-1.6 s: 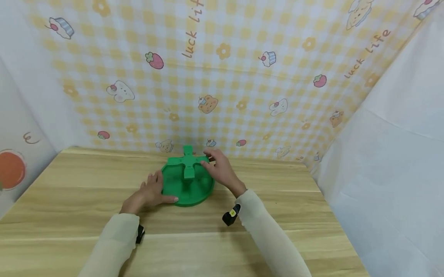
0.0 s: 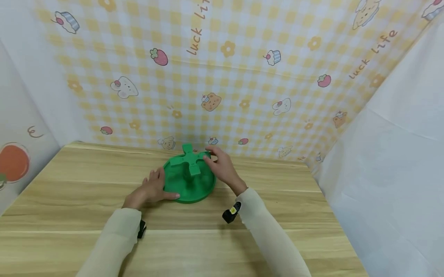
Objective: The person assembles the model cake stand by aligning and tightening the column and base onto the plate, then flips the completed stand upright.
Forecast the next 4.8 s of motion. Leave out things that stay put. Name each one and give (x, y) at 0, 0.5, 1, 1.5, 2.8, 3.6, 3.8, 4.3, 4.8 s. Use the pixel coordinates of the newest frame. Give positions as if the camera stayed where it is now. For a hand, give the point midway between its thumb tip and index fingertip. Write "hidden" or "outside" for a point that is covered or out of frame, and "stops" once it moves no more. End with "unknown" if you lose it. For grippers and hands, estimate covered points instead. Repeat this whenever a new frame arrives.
right hand: (201, 153) (199, 158) (196, 163) (201, 152) (192, 165) (198, 158) (197, 160) (194, 163) (191, 165)

